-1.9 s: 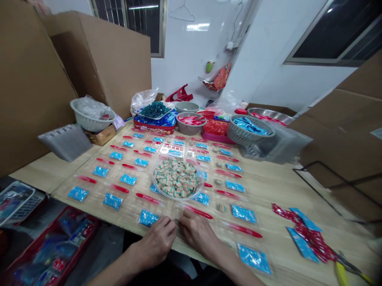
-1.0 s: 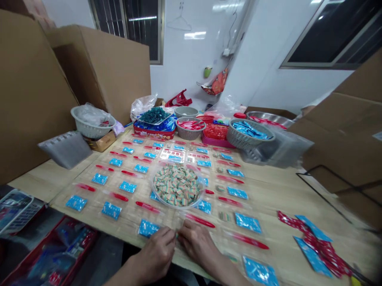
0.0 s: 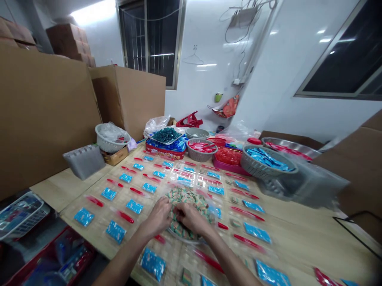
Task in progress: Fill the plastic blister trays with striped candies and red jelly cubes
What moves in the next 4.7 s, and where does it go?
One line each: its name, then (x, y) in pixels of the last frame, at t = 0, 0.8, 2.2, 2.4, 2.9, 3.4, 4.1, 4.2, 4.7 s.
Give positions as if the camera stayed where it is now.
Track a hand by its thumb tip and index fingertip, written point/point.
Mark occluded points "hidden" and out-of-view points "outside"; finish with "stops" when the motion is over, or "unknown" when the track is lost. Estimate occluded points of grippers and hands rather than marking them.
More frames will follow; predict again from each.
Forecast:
left hand: (168, 214)/(172, 215) (166, 217)/(170, 217) (182, 209)/(183, 203) (180, 207)/(181, 202) (179, 204)/(182, 200) (182, 199)/(183, 198) (171, 207)/(180, 205) (173, 207)/(180, 205) (177, 208)/(181, 207)
right hand: (182, 218)/(176, 217) (178, 219)/(175, 216) (184, 201)/(188, 203) (188, 199)/(190, 200) (184, 203)/(185, 203) (184, 202)/(185, 201) (183, 211)/(180, 209) stops

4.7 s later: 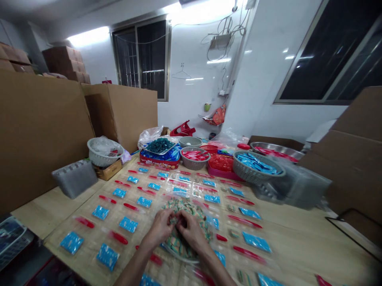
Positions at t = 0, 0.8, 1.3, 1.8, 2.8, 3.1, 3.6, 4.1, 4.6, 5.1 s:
green-striped candy bunch: (176, 218) (175, 218) (175, 218) (174, 218) (173, 181) (170, 187) hidden hidden hidden hidden
left hand: (173, 223)/(177, 221) (170, 225)/(176, 218) (169, 224)/(176, 219) (170, 224)/(177, 208) (166, 220)/(168, 202) (165, 223)/(168, 214) (165, 219)/(168, 213) (166, 220)/(172, 220) (167, 217)/(171, 216) (178, 213)/(174, 212)
right hand: (181, 227)/(175, 220) (180, 225)/(174, 219) (181, 222)/(175, 220) (180, 223)/(172, 219) (174, 182)/(174, 182) (171, 187)/(171, 186) (171, 187)/(167, 188) (177, 212)/(172, 209) (181, 220)/(173, 213) (181, 215)/(180, 212)

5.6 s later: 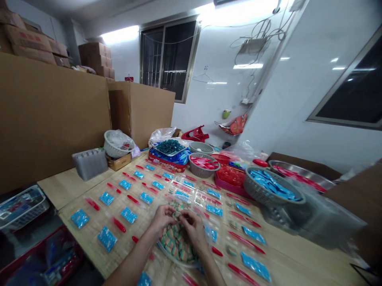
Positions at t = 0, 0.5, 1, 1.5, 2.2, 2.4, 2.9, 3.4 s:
left hand: (177, 222)/(176, 213) (177, 221)/(176, 214) (177, 222)/(177, 212) (178, 218)/(176, 210) (177, 214)/(177, 212) (179, 220)/(179, 214) (172, 228)/(179, 220) (171, 227)/(178, 221)
right hand: (180, 216)/(178, 214) (181, 215)/(179, 213) (180, 217)/(178, 216) (180, 218)/(179, 219) (180, 217)/(178, 214) (181, 217)/(179, 215) (181, 222)/(176, 224) (183, 229)/(176, 229)

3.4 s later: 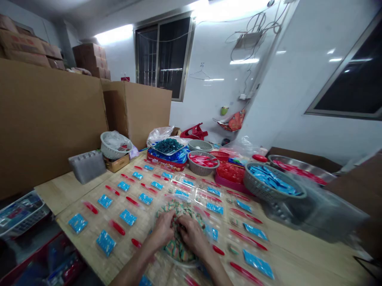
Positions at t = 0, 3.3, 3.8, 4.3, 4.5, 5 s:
green-striped candy bunch: (175, 221) (158, 166) hidden hidden hidden hidden
right hand: (183, 230)/(176, 229) (160, 169)/(159, 169) (177, 192)/(175, 195) (183, 227)/(176, 223) (183, 228)/(174, 223) (181, 222)/(179, 217)

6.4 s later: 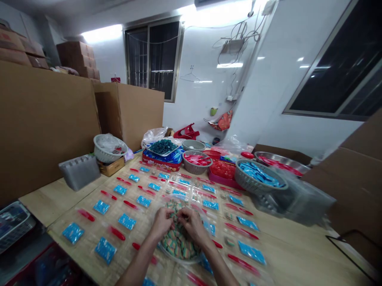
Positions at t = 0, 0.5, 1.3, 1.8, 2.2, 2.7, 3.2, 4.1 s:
green-striped candy bunch: (174, 214) (176, 209) (171, 211) (170, 210) (168, 211) stops
left hand: (174, 220)/(177, 215) (177, 215)/(176, 210) (166, 218)/(173, 214) (166, 216)/(171, 214) (164, 216)/(169, 215) (164, 217)/(168, 215) (165, 216)/(168, 214) (166, 218)/(171, 216)
right hand: (182, 220)/(178, 220) (180, 215)/(177, 211) (177, 219)/(171, 214) (176, 219)/(170, 214) (172, 214)/(170, 215) (171, 215)/(170, 215) (172, 214)/(170, 215) (174, 218)/(168, 218)

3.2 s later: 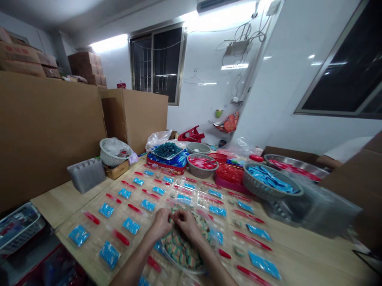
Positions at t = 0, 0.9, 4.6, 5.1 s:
green-striped candy bunch: (171, 216) (171, 217) (150, 166) hidden
right hand: (176, 220)/(174, 220) (178, 223)/(172, 223) (152, 168)/(149, 169) (181, 211)/(182, 212)

